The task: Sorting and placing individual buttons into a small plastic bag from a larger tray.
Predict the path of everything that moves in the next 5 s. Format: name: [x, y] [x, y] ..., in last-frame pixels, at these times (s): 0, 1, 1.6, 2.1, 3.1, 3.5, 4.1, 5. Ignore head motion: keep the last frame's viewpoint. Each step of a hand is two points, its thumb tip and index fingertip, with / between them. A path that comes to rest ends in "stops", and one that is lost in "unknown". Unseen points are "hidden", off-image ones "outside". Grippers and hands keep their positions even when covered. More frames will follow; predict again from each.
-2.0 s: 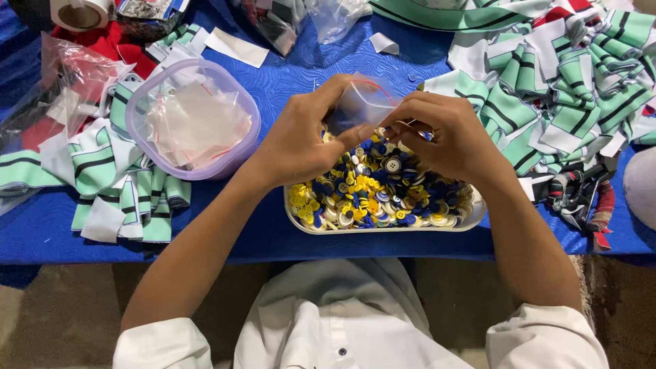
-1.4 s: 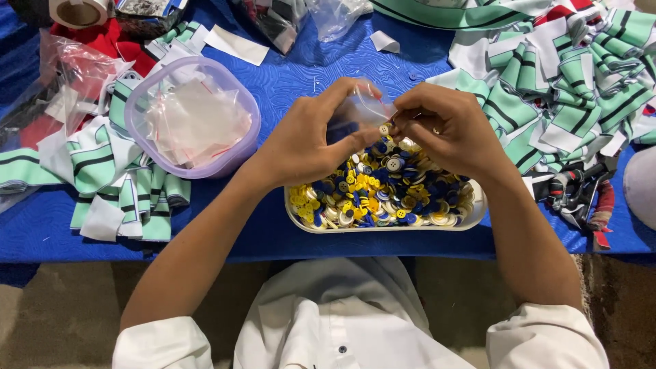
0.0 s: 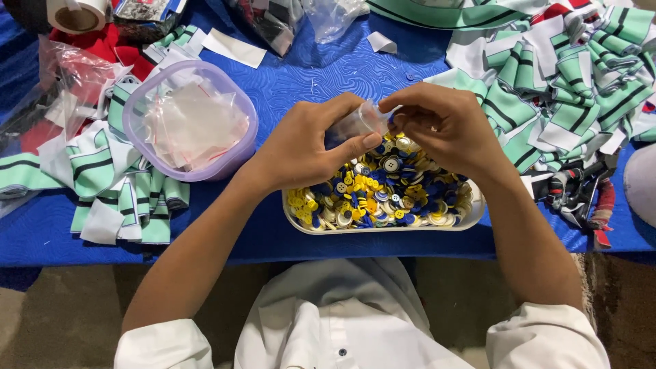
small clear zip bag: [359, 123] [365, 131] [358, 106] [359, 109] [362, 116] [370, 98] [358, 102] [355, 113]
left hand: [378, 141]/[371, 130] [382, 162]/[376, 121] [372, 130]/[371, 96] [374, 132]/[372, 97] [374, 150]/[377, 105] [374, 140]/[379, 72] [373, 138]/[370, 87] [378, 137]/[371, 99]
right hand: [394, 121]/[383, 107] [407, 118]/[400, 103] [377, 178]/[363, 164] [392, 132]/[375, 125] [381, 150]/[369, 140] [375, 172]/[359, 147] [389, 137]/[373, 129] [387, 139]/[378, 119]

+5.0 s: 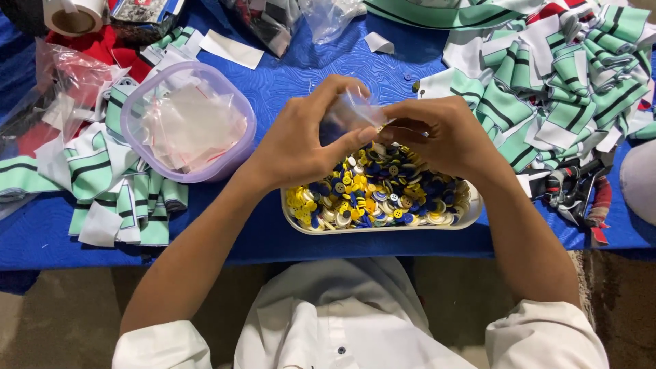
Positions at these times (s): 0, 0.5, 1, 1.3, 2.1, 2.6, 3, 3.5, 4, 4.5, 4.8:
small clear zip bag: [352, 114] [359, 126] [362, 129] [357, 106] [359, 113] [360, 118] [356, 114] stops
left hand: [375, 137]/[368, 99] [373, 142]/[371, 121] [378, 151]/[376, 128] [365, 141]/[373, 77] [365, 135]/[372, 110] [371, 143]/[371, 115] [363, 136]/[374, 92] [371, 126]/[378, 91] [372, 126]/[371, 97] [371, 124]/[372, 100] [372, 126]/[375, 101]
right hand: [384, 139]/[375, 119] [396, 119]/[391, 110] [402, 118]/[395, 109] [391, 119]/[382, 111] [374, 160]/[366, 154] [384, 138]/[370, 134] [387, 136]/[373, 135] [389, 129]/[381, 131] [394, 121]/[384, 109] [382, 143]/[368, 136] [373, 156]/[362, 146]

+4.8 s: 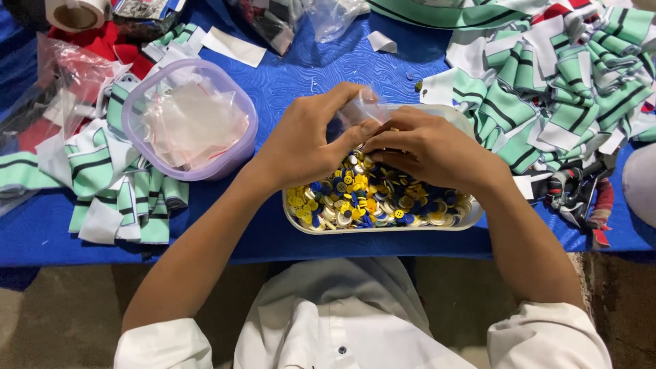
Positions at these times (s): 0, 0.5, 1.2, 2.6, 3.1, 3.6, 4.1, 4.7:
small clear zip bag: [359, 111] [359, 118] [366, 117] [362, 108] [357, 103] [361, 113] [363, 116] [367, 129]
left hand: [374, 126]/[378, 101] [377, 133]/[373, 100] [371, 147]/[376, 97] [376, 137]/[373, 82] [375, 126]/[368, 78] [374, 128]/[374, 94] [374, 130]/[387, 83] [380, 150]/[390, 104]
right hand: [375, 156]/[364, 146] [400, 120]/[395, 113] [397, 116]/[389, 112] [393, 133]/[376, 130] [393, 123]/[377, 120] [396, 124]/[378, 117] [401, 128]/[385, 128] [409, 120]/[401, 107]

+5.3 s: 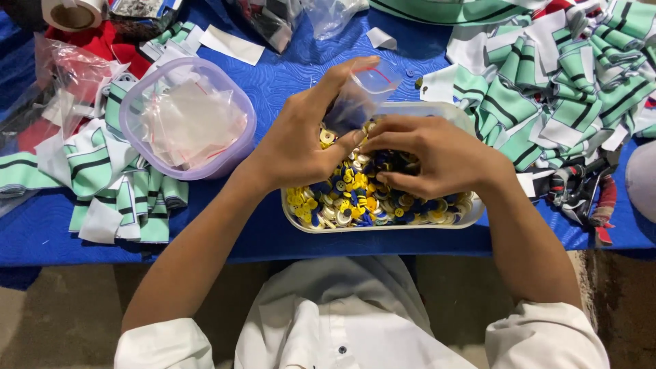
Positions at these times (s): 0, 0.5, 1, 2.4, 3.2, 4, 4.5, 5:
small clear zip bag: [362, 94] [369, 99] [359, 100] [357, 104] [363, 123] stops
left hand: [361, 136]/[374, 66] [368, 138]/[372, 80] [363, 128]/[372, 85] [364, 128]/[374, 88] [377, 143]/[370, 119] stops
right hand: [379, 178]/[363, 154] [383, 154]/[366, 147] [382, 149]/[365, 140] [398, 139]/[379, 136] [400, 133]/[393, 113] [406, 203]/[391, 128] [395, 195]/[371, 145] [391, 168]/[362, 136]

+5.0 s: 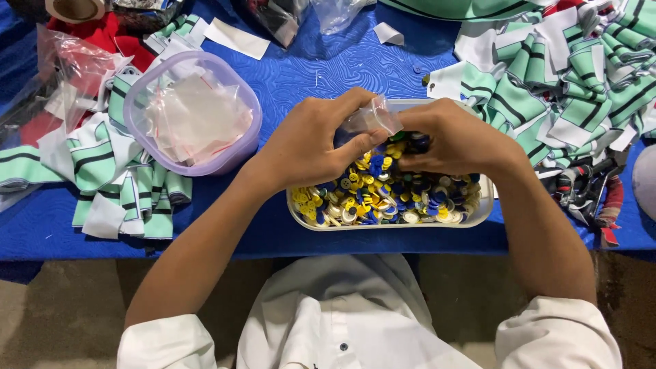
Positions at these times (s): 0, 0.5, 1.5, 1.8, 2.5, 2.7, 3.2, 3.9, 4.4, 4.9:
small clear zip bag: [369, 119] [370, 118] [371, 119] [371, 118] [370, 119] [370, 119] [369, 120] [369, 118] [373, 126] [368, 100]
handful of mixed buttons: [410, 141] [413, 138] [414, 123] [412, 113] [406, 120] [411, 113] hidden hidden hidden hidden
left hand: [383, 137]/[380, 113] [384, 140]/[380, 113] [384, 136]/[378, 118] [383, 137]/[380, 116] [384, 138]/[381, 116] [383, 137]/[379, 117] [384, 138]/[378, 116] [384, 135]/[376, 117] [387, 144]/[372, 137] [375, 134]/[380, 84]
right hand: [397, 166]/[369, 133] [383, 159]/[386, 144] [395, 135]/[383, 122] [399, 129]/[385, 108] [408, 109]/[384, 104] [414, 125]/[386, 105] [389, 150]/[377, 144] [403, 127]/[386, 121] [410, 126]/[399, 108] [428, 109]/[401, 109]

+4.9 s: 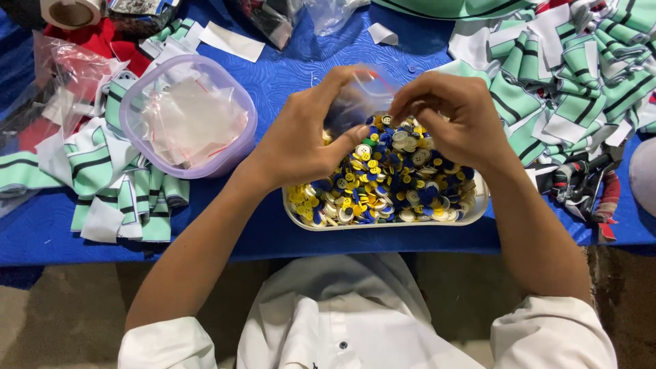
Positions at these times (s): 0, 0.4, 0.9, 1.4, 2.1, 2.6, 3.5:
left hand: [369, 132]/[372, 83] [378, 137]/[373, 78] [373, 126]/[372, 84] [377, 136]/[373, 92] [375, 133]/[363, 98] [373, 121]/[361, 91] [360, 117]/[370, 60]
right hand: [422, 107]/[394, 107] [378, 170]/[363, 139] [383, 140]/[371, 130] [383, 140]/[375, 126] [391, 133]/[376, 120] [389, 129]/[379, 119] [396, 127]/[379, 117]

